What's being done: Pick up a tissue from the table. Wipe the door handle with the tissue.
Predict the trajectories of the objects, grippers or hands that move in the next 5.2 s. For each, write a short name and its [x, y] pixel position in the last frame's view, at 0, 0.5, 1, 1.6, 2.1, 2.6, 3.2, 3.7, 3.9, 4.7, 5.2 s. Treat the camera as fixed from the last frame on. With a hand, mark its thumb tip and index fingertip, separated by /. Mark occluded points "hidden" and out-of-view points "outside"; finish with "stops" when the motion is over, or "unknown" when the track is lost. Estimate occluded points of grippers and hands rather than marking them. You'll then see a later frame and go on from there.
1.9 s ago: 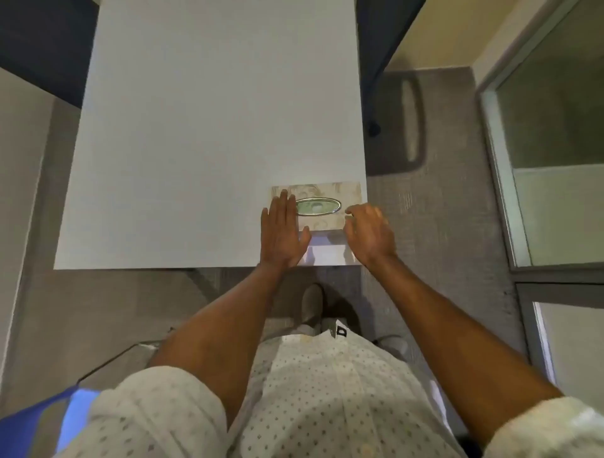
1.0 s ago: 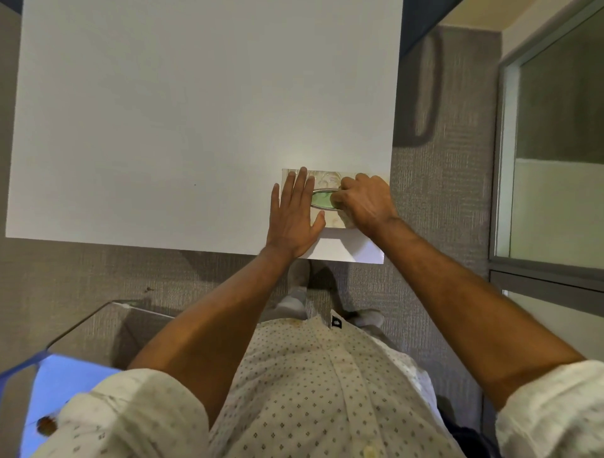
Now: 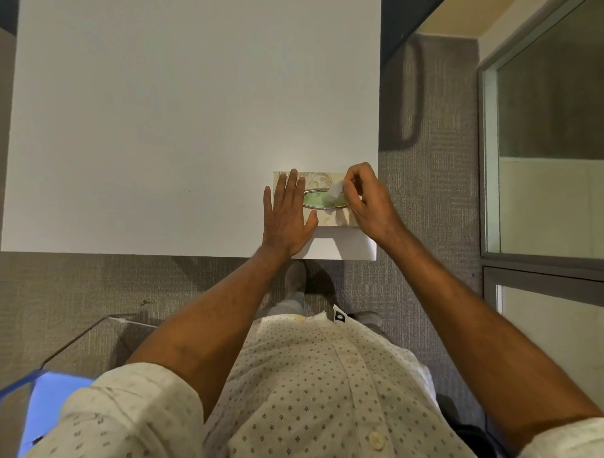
white tissue: [334, 195] [429, 201] outside outside outside outside outside outside outside outside outside
left hand: [313, 211]/[298, 179] [436, 183]/[434, 188] outside outside outside outside outside outside outside outside outside
right hand: [347, 180]/[347, 182] [459, 182]/[454, 182] outside outside outside outside outside outside outside outside outside

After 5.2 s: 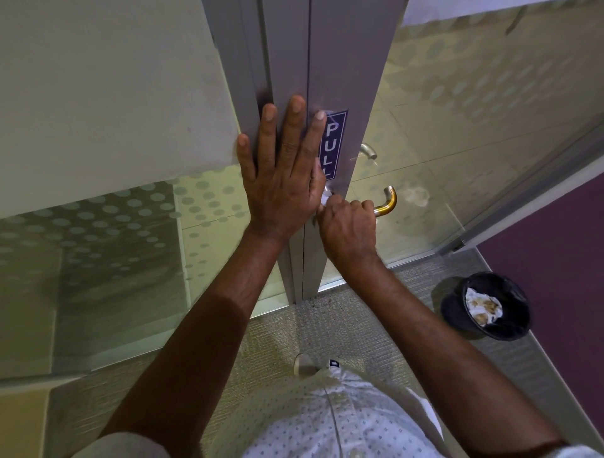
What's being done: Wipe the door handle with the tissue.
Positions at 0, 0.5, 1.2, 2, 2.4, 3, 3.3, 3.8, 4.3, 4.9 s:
white tissue: [326, 196] [339, 223] [354, 221] [335, 223] [349, 222] [352, 222] [349, 220] [351, 217] [358, 221] [359, 220]
left hand: [316, 146]/[301, 103] [315, 146]/[302, 103] [314, 145]/[302, 103] [310, 146]/[302, 103] [310, 145]/[301, 104] [322, 119]/[306, 69] [324, 117]/[310, 72] [325, 121]/[317, 72] stops
right hand: [322, 208]/[332, 212] [361, 220]/[353, 217] [377, 222]/[361, 208] [349, 220]/[347, 218] [352, 220]/[360, 212] [368, 215]/[364, 214] [347, 225]/[362, 214] [347, 222]/[365, 215] [377, 210]/[368, 207] [384, 210]/[369, 208]

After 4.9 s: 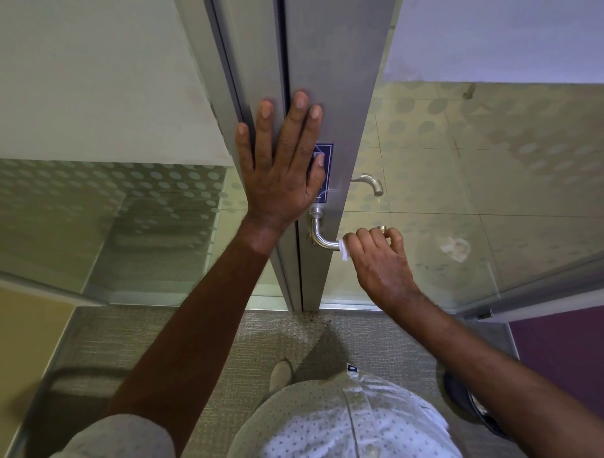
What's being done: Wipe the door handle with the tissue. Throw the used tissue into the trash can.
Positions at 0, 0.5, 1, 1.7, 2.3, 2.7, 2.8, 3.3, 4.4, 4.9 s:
white tissue: [343, 249] [345, 252] [370, 251] [366, 252] [369, 244] [371, 231] [371, 233] [357, 244] [388, 291] [547, 362]
left hand: [316, 151]/[303, 108] [315, 150]/[303, 108] [313, 150]/[303, 107] [314, 150]/[304, 108] [310, 147]/[296, 102] [310, 148]/[294, 105] [310, 147]/[294, 104] [312, 149]/[299, 106] [396, 223]/[397, 174] [524, 336]/[535, 316]
right hand: [369, 247]/[356, 241] [361, 248]/[354, 236] [384, 235]/[374, 236] [374, 242]/[372, 240] [366, 245]/[368, 243] [381, 236]/[369, 242] [380, 234]/[369, 235] [362, 238]/[343, 243] [395, 284]/[379, 291] [557, 373]/[563, 370]

